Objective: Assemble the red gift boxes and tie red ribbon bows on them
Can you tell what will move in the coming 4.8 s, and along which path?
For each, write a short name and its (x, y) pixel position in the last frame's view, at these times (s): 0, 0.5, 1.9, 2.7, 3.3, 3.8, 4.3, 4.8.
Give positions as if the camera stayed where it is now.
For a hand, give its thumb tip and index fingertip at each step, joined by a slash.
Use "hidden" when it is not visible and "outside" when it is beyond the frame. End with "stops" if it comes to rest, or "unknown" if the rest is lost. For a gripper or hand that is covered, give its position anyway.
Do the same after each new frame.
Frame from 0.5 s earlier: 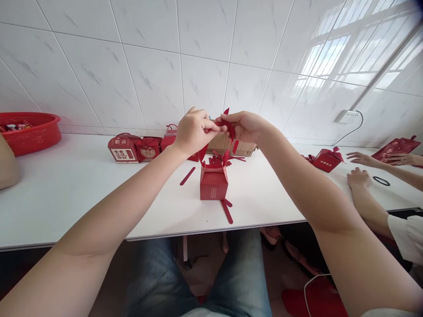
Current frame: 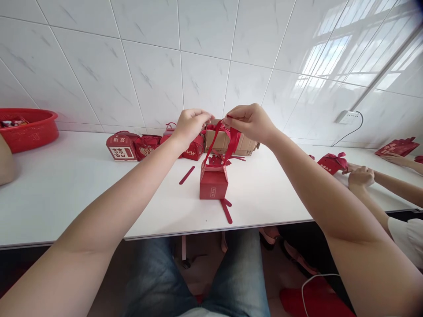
red satin ribbon: (221, 129) (216, 133) (210, 171) (208, 171) (208, 171) (214, 174) (211, 171) (211, 172)
left hand: (212, 117)/(215, 123) (227, 120)/(224, 125) (174, 171)/(167, 173) (206, 172)/(205, 167) (207, 173)/(206, 168) (198, 162)/(197, 172) (199, 166)/(191, 175) (198, 168)/(194, 174)
right hand: (225, 121)/(227, 127) (228, 135)/(222, 143) (259, 182)/(259, 186) (211, 181)/(211, 163) (211, 180)/(210, 167) (222, 168)/(224, 176) (222, 169)/(227, 177) (223, 171)/(232, 176)

